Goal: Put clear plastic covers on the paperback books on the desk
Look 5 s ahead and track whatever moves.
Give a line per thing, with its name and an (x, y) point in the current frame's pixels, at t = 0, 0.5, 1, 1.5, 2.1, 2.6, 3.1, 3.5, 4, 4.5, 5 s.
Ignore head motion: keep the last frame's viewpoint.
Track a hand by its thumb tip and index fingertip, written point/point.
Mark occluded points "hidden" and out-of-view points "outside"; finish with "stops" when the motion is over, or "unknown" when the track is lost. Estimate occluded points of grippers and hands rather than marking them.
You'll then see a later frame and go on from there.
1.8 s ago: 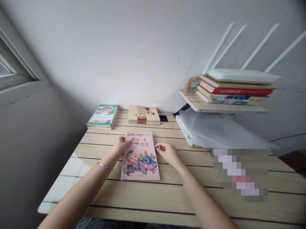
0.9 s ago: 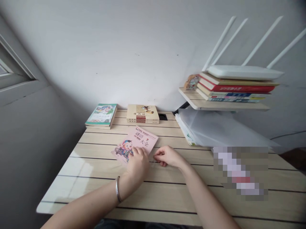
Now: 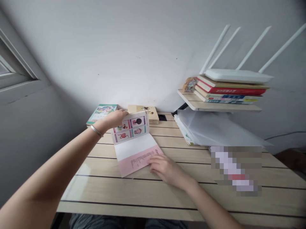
left hand: (121, 121)/(128, 116) (130, 121)/(137, 118) (116, 182)/(124, 176) (121, 177)/(125, 175) (120, 171)/(121, 174) (120, 169)/(118, 173) (119, 169)/(118, 176) (119, 168)/(118, 176) (120, 168)/(118, 175) (120, 168)/(118, 175) (119, 168)/(116, 171)
right hand: (152, 170)/(150, 172) (151, 171)/(145, 172) (151, 174)/(146, 176) (158, 171)/(153, 170) (159, 162)/(160, 164) (159, 161)/(160, 163) (159, 161)/(159, 163) (158, 160)/(159, 160) (158, 159)/(160, 156) (158, 159)/(161, 158) (159, 159)/(155, 158)

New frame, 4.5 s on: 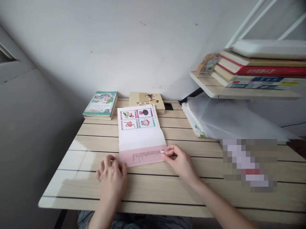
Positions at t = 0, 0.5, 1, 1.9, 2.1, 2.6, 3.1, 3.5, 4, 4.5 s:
left hand: (122, 162)/(120, 169) (120, 163)/(118, 165) (121, 167)/(134, 161) (145, 186)/(140, 160) (146, 186)/(141, 160) (140, 181)/(140, 160) (144, 182)/(140, 159) (142, 182)/(140, 159) (138, 181)/(139, 161) (136, 185)/(134, 161)
right hand: (164, 153)/(166, 152) (165, 153)/(160, 152) (165, 154)/(158, 152) (165, 155)/(158, 152) (166, 155)/(158, 152) (137, 184)/(138, 161) (160, 171)/(163, 153) (168, 166)/(173, 152) (133, 184)/(138, 159) (155, 172)/(162, 153)

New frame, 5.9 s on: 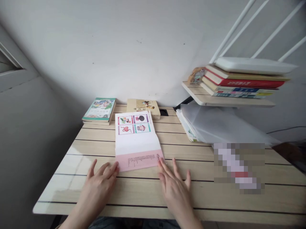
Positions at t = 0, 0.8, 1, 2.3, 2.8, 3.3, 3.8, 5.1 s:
pink paperback book with clear plastic cover: (137, 140) (138, 140) (138, 140) (144, 151) (138, 142) (136, 144) stops
right hand: (158, 174)/(156, 160) (156, 172)/(155, 169) (152, 164)/(152, 168) (154, 145)/(157, 147) (148, 137)/(152, 140) (153, 133)/(152, 132) (147, 131)/(147, 126) (139, 187)/(148, 167)

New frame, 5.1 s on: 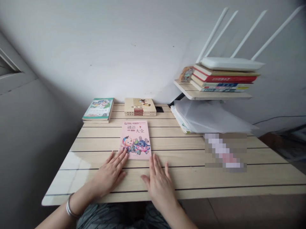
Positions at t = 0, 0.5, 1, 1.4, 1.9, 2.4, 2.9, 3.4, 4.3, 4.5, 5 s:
pink paperback book with clear plastic cover: (135, 139) (134, 135) (133, 132) (131, 133) (131, 132) (130, 134) (130, 135) (132, 137) (137, 135) stops
right hand: (141, 176)/(147, 158) (143, 179)/(138, 176) (166, 142)/(162, 142) (138, 156)/(141, 141) (144, 156)/(144, 144) (153, 154)/(144, 146) (149, 133)/(150, 133) (147, 139)/(152, 142) (132, 173)/(131, 155) (138, 170)/(139, 151) (134, 160)/(136, 150)

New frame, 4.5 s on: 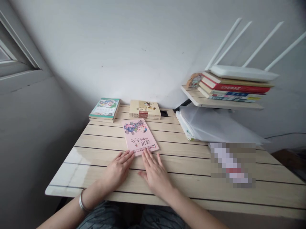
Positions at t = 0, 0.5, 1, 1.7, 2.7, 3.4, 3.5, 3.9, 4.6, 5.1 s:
pink paperback book with clear plastic cover: (140, 137) (140, 137) (138, 138) (143, 141) (143, 140) (137, 130) (132, 123) (110, 106) (104, 107) (103, 107)
left hand: (125, 166)/(135, 156) (124, 129)/(127, 127) (123, 149)/(121, 146) (130, 140)/(132, 139) (136, 141)/(133, 143) (126, 136)/(125, 136) (119, 132)/(120, 128) (99, 111)/(97, 109) (95, 110)/(93, 109) (94, 120)/(94, 111)
right hand: (139, 170)/(141, 152) (135, 160)/(138, 151) (161, 150)/(155, 148) (163, 141)/(160, 136) (156, 145)/(153, 145) (150, 132)/(153, 141) (144, 125)/(149, 134) (119, 107)/(122, 114) (111, 110)/(113, 115) (110, 119)/(109, 112)

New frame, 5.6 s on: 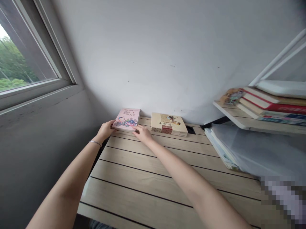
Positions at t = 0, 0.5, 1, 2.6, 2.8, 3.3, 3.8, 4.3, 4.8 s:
left hand: (116, 131)/(116, 121) (116, 132)/(116, 129) (115, 131)/(115, 129) (118, 125)/(118, 127) (119, 126)/(117, 127) (120, 128)/(117, 121) (118, 130)/(120, 122) (162, 164)/(166, 157) (166, 165)/(168, 159)

